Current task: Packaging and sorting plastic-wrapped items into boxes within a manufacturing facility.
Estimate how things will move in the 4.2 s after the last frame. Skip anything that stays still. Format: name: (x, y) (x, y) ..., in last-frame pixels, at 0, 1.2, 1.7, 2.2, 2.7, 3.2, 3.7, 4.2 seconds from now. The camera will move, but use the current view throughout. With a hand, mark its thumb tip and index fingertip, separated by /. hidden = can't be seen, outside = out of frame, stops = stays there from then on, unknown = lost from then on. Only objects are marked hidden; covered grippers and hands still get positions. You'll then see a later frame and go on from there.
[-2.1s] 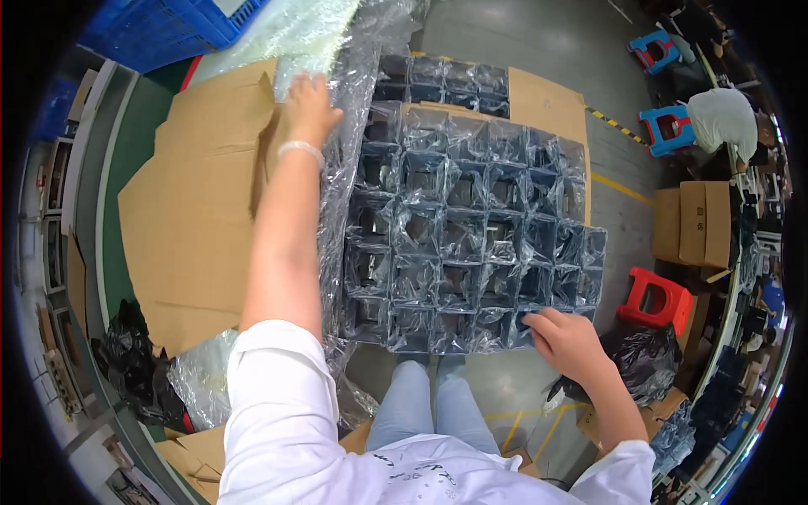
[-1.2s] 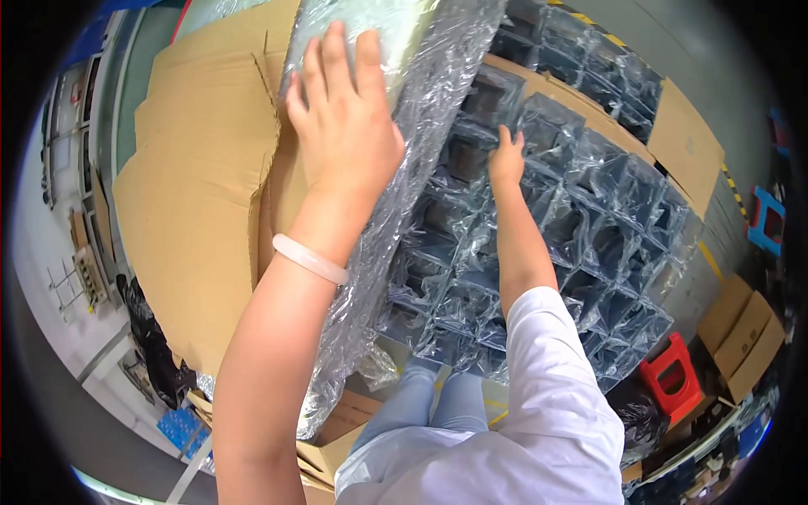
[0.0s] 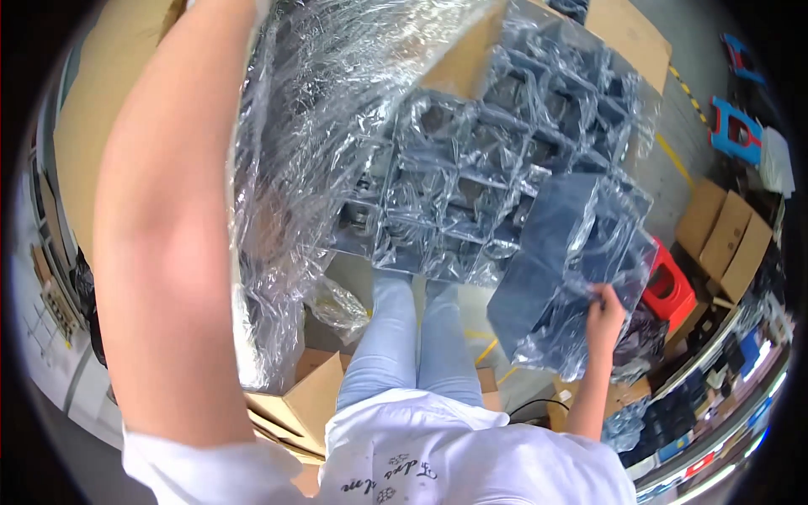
bunch of plastic-wrapped blue containers: (574, 275) (488, 390) (442, 363) (466, 354) (500, 371) (487, 386) (509, 383) (522, 413)
bunch of plastic-wrapped blue containers: (398, 151) (356, 108) (309, 69) (454, 81) (570, 179) (628, 272) (657, 380) (638, 367)
right hand: (598, 301)/(595, 289) (500, 416)/(502, 414) (435, 377)/(436, 377) (436, 324)/(439, 324) (456, 335)/(459, 336) (441, 358)/(439, 363) (465, 355)/(465, 359) (477, 388)/(478, 389)

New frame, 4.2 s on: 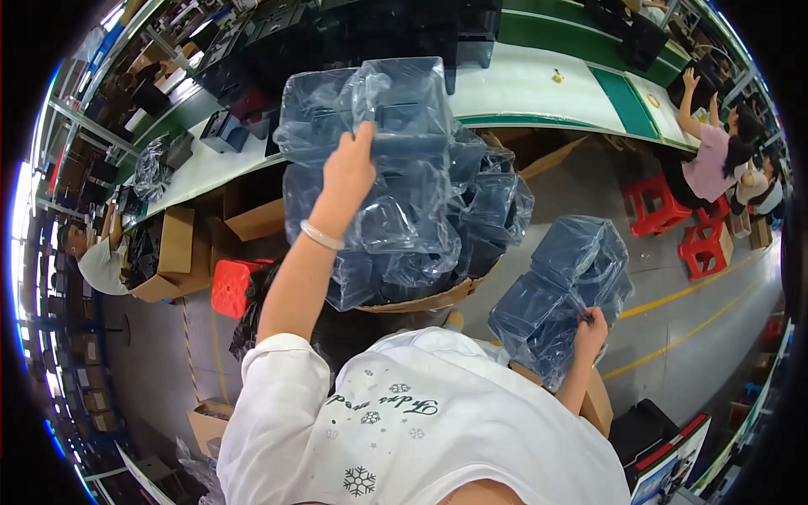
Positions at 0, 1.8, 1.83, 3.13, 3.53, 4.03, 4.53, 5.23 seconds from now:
bunch of plastic-wrapped blue containers: (562, 297) (547, 284) (547, 284) (594, 281) (604, 300) (608, 333) (598, 325) (557, 304)
bunch of plastic-wrapped blue containers: (369, 154) (397, 177) (398, 177) (400, 158) stops
plastic-wrapped blue container: hidden hidden hidden (267, 225) (251, 207) (349, 212) (308, 210) (308, 210)
left hand: (367, 158)/(368, 131) (384, 238)/(379, 204) (383, 239)/(377, 208) (258, 244)/(250, 237) (275, 228)/(279, 220) (342, 231)/(329, 222) (323, 207)/(310, 193) (554, 334)/(571, 326)
right hand: (584, 317)/(585, 314) (574, 297)/(579, 295) (574, 298)/(579, 295) (614, 296)/(618, 291) (621, 321)/(626, 312) (619, 356)/(625, 352) (612, 346)/(618, 344) (582, 328)/(588, 325)

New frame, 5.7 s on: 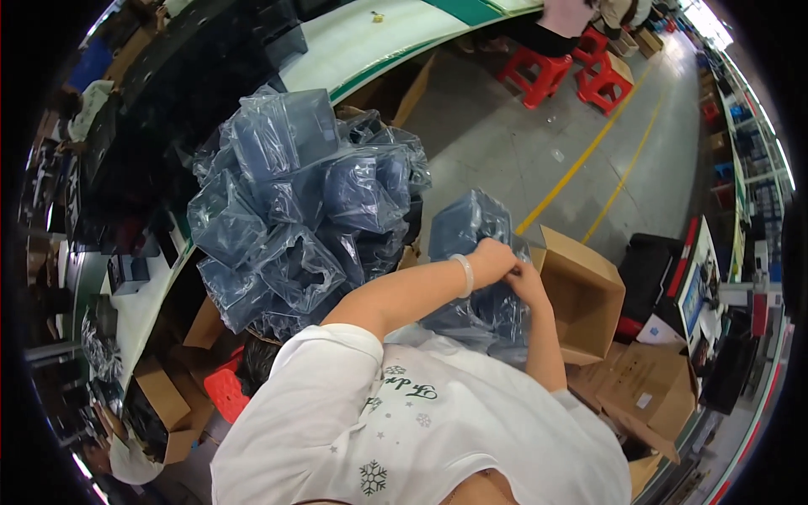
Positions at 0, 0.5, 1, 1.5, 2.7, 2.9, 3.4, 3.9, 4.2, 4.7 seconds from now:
bunch of plastic-wrapped blue containers: (477, 271) (500, 253) (519, 237) (515, 233) (509, 236) (508, 242) (501, 259) (500, 248) (512, 226) (471, 189)
plastic-wrapped blue containers: hidden (498, 221) (225, 211) (257, 195) (200, 87) (231, 80) (239, 114) (240, 114) (216, 117) (216, 117)
left hand: (500, 267)/(500, 265) (489, 217)/(500, 201) (222, 185)/(225, 170) (277, 172)/(251, 129) (161, 107)/(166, 92) (188, 89)/(190, 83) (200, 111)/(203, 117) (195, 110)/(192, 110) (191, 221)/(189, 207) (410, 402)/(404, 399)
right hand: (505, 273)/(504, 261) (555, 273)/(554, 265) (534, 234)/(532, 229) (532, 230)/(530, 225) (526, 239)/(525, 233) (524, 243)/(524, 239) (517, 261)/(516, 256) (516, 250)/(515, 245) (531, 225)/(532, 221) (486, 187)/(483, 182)

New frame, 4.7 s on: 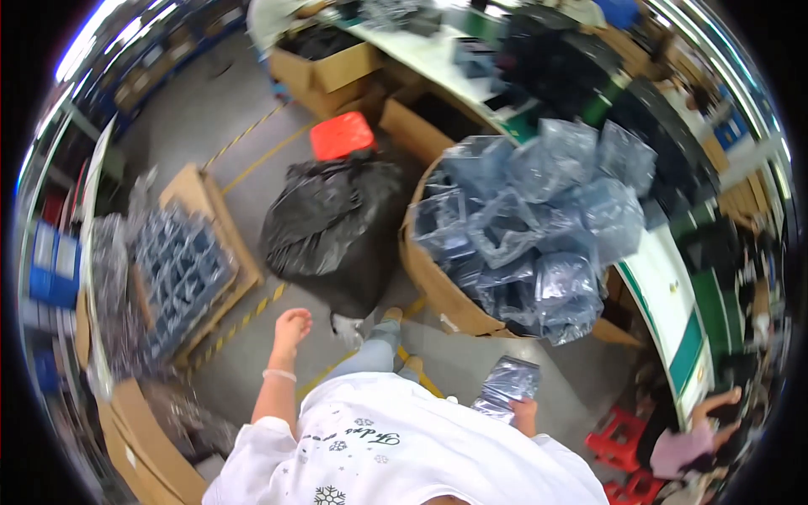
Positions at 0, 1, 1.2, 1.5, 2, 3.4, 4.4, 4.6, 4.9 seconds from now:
bunch of plastic-wrapped blue containers: (508, 389) (436, 257) (410, 265) (404, 270) (500, 272) (385, 449) (394, 411) (377, 374) (348, 306)
pair of plastic-wrapped blue containers: hidden (175, 356) (175, 356) (175, 356) (174, 359) (198, 257) (163, 235) stops
left hand: (303, 316)/(307, 310) (329, 401)/(332, 398) (326, 367)/(327, 362) (275, 379)/(273, 379) (242, 373)/(230, 375) (239, 297)/(241, 291) (262, 336)/(258, 328) (262, 342)/(264, 343) (266, 287)/(270, 290)
right hand: (509, 403)/(513, 400) (474, 266)/(472, 260) (444, 272)/(444, 267) (442, 274)/(441, 269) (549, 293)/(545, 286) (389, 485)/(392, 480) (400, 442)/(406, 436) (389, 406)/(396, 401) (361, 317)/(369, 311)

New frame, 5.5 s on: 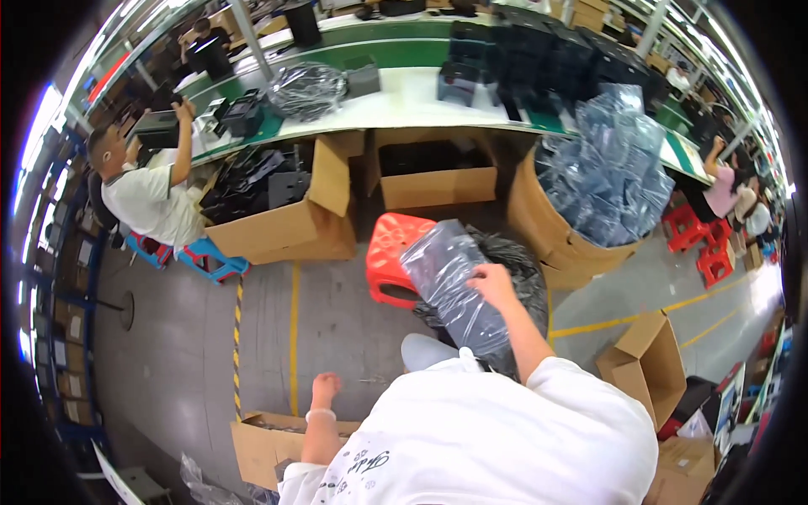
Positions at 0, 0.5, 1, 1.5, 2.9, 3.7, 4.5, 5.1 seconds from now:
bunch of plastic-wrapped blue containers: (457, 285) (436, 203) (414, 116) (416, 106) (443, 116) (443, 116) (446, 148) (379, 171)
left hand: (332, 379)/(335, 374) (332, 378)/(335, 377) (336, 276)/(342, 274) (379, 179)/(394, 198) (343, 230)/(349, 233) (382, 232)/(385, 234) (363, 281)/(363, 270) (356, 172)/(360, 172)
right hand: (470, 284)/(472, 277) (464, 211)/(464, 206) (454, 136)/(453, 134) (457, 142)/(456, 141) (510, 437)/(507, 435) (571, 358)/(562, 369) (461, 152)/(450, 146) (376, 152)/(379, 153)

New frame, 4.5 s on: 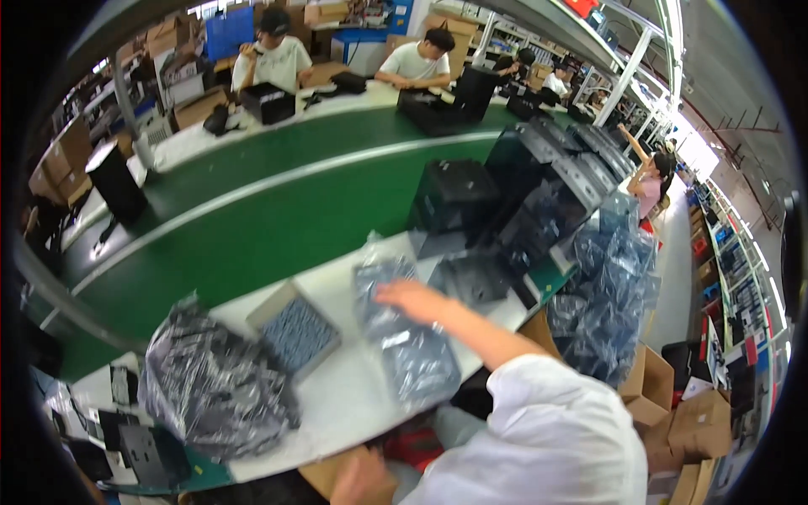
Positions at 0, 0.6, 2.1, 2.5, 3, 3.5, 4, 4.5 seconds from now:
bunch of plastic-wrapped blue containers: (404, 331) (309, 364) (387, 341) (394, 302) stops
translucent blue container: hidden hidden (356, 251) (335, 213) (335, 213) (335, 213) (335, 213) (301, 256)
clear plastic bag: hidden hidden (372, 216) (416, 193) (408, 194) (502, 297) (514, 317) (508, 359)
clear plastic bag: hidden hidden (372, 341) (386, 303) (384, 302) (410, 303) (482, 322) (478, 363)
left hand: (356, 473)/(348, 464) (303, 404)/(307, 401) (379, 331)/(390, 320) (337, 283)/(343, 270) (341, 235)/(343, 227) (422, 326)/(410, 279) (383, 235)/(385, 221) (277, 266)/(289, 256)
right hand: (398, 304)/(379, 299) (286, 333)/(289, 331) (408, 140)/(401, 138) (488, 115)/(481, 111) (498, 170)/(493, 147) (499, 306)/(465, 284) (513, 327)/(532, 298) (502, 365)/(515, 339)

